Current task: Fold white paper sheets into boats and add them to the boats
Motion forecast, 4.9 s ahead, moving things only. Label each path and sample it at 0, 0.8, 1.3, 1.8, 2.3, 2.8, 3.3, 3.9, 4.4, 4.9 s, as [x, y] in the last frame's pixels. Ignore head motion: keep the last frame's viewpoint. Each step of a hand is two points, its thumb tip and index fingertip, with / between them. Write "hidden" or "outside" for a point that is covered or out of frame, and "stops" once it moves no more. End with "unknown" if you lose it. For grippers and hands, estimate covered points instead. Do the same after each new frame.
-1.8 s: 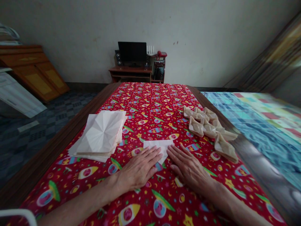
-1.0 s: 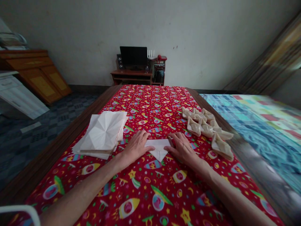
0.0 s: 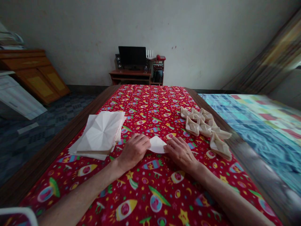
left hand: [149, 145]/[149, 148] [144, 145]/[142, 150] [144, 144]/[141, 148] [146, 146]/[155, 139] [159, 162]/[163, 148] [159, 162]/[163, 148] [149, 160]/[155, 149] [142, 146]/[144, 146] [145, 144]/[149, 140] [146, 143]/[145, 131]
right hand: [166, 147]/[166, 150] [168, 148]/[171, 153] [168, 146]/[171, 151] [168, 146]/[171, 151] [168, 146]/[170, 151] [162, 165]/[156, 149] [168, 167]/[163, 150] [161, 153]/[160, 149] [160, 150]/[160, 152] [160, 146]/[161, 149]

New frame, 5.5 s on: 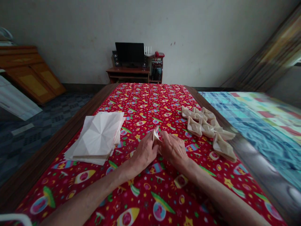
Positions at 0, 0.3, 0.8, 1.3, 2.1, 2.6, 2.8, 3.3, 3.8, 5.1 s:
folded white paper boat: [156, 137] [157, 146] [158, 146] [157, 149] stops
left hand: [155, 143]/[161, 128] [149, 141]/[157, 129] [150, 141]/[158, 138] [150, 145]/[158, 141] [151, 150]/[159, 144] [152, 153]/[155, 151] [152, 153]/[156, 150] [152, 154]/[154, 153] [152, 148]/[150, 151] [154, 159]/[161, 154]
right hand: [160, 142]/[161, 141] [164, 143]/[163, 144] [166, 144]/[161, 141] [164, 149]/[159, 146] [165, 149]/[160, 147] [166, 153]/[162, 151] [165, 153]/[161, 152] [163, 156]/[162, 157] [163, 148]/[165, 153] [163, 148]/[165, 148]

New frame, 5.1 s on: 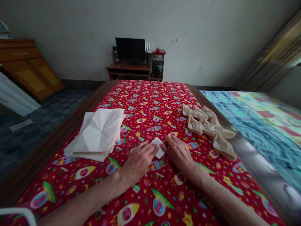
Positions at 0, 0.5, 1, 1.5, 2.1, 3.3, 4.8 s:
folded white paper boat: [159, 148] [157, 148] [157, 148] [158, 148] [161, 142] [154, 148] [154, 144]
left hand: [154, 156]/[161, 152] [147, 157]/[156, 149] [140, 156]/[148, 151] [155, 144]/[151, 148] [157, 140]/[154, 127] [148, 152]/[155, 150] [148, 149]/[149, 150]
right hand: [163, 145]/[165, 146] [173, 160]/[160, 147] [174, 157]/[163, 148] [160, 149]/[162, 150] [167, 136]/[169, 146] [163, 159]/[153, 155] [160, 148]/[158, 150]

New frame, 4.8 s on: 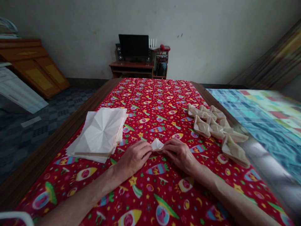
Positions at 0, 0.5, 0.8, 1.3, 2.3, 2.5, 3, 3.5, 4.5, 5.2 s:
left hand: [151, 151]/[152, 152] [150, 146]/[148, 150] [150, 147]/[147, 149] [155, 146]/[153, 133] [146, 143]/[146, 143] [151, 150]/[148, 148] [155, 148]/[152, 147] [154, 146]/[156, 135] [156, 152]/[157, 152] [155, 148]/[153, 151]
right hand: [164, 151]/[162, 152] [163, 146]/[166, 149] [163, 145]/[168, 149] [161, 146]/[167, 147] [167, 147]/[168, 148] [163, 150]/[158, 147] [161, 148]/[158, 146] [161, 146]/[160, 148] [168, 154]/[162, 150] [165, 148]/[166, 152]

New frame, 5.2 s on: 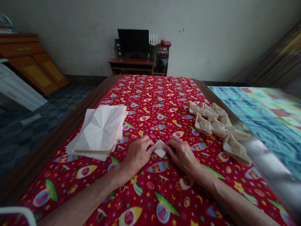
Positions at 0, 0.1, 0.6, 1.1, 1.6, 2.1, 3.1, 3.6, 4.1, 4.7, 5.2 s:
folded white paper boat: [160, 149] [160, 149] [160, 149] [160, 148] [159, 142] [158, 146] stops
left hand: [155, 146]/[153, 149] [155, 146]/[152, 149] [157, 147]/[152, 147] [155, 149]/[150, 146] [152, 141]/[154, 142] [157, 149]/[157, 149] [154, 144]/[149, 145] [155, 146]/[153, 147] [153, 145]/[149, 147] [155, 145]/[148, 145] [151, 140]/[151, 140]
right hand: [165, 146]/[166, 150] [165, 146]/[167, 150] [163, 146]/[168, 150] [167, 146]/[168, 149] [160, 151]/[160, 153] [164, 149]/[162, 152] [161, 145]/[164, 149] [160, 147]/[162, 150] [160, 146]/[165, 149] [162, 146]/[165, 146] [162, 148]/[164, 149]

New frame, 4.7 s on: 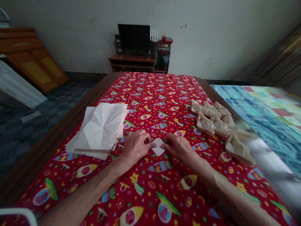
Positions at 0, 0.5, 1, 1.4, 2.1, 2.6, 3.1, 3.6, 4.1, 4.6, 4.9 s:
left hand: [156, 144]/[149, 144] [152, 139]/[152, 139] [159, 143]/[159, 144] [160, 142]/[161, 145] [146, 139]/[146, 141] [162, 160]/[167, 145] [159, 161]/[163, 146] [147, 156]/[153, 146] [153, 145]/[157, 136] [154, 142]/[157, 139] [154, 142]/[157, 136]
right hand: [163, 145]/[166, 145] [164, 147]/[166, 148] [166, 143]/[165, 142] [166, 144]/[165, 148] [175, 139]/[176, 144] [175, 142]/[174, 141] [164, 167]/[161, 145] [171, 159]/[165, 148] [171, 148]/[169, 149] [168, 148]/[166, 150] [169, 150]/[164, 148]

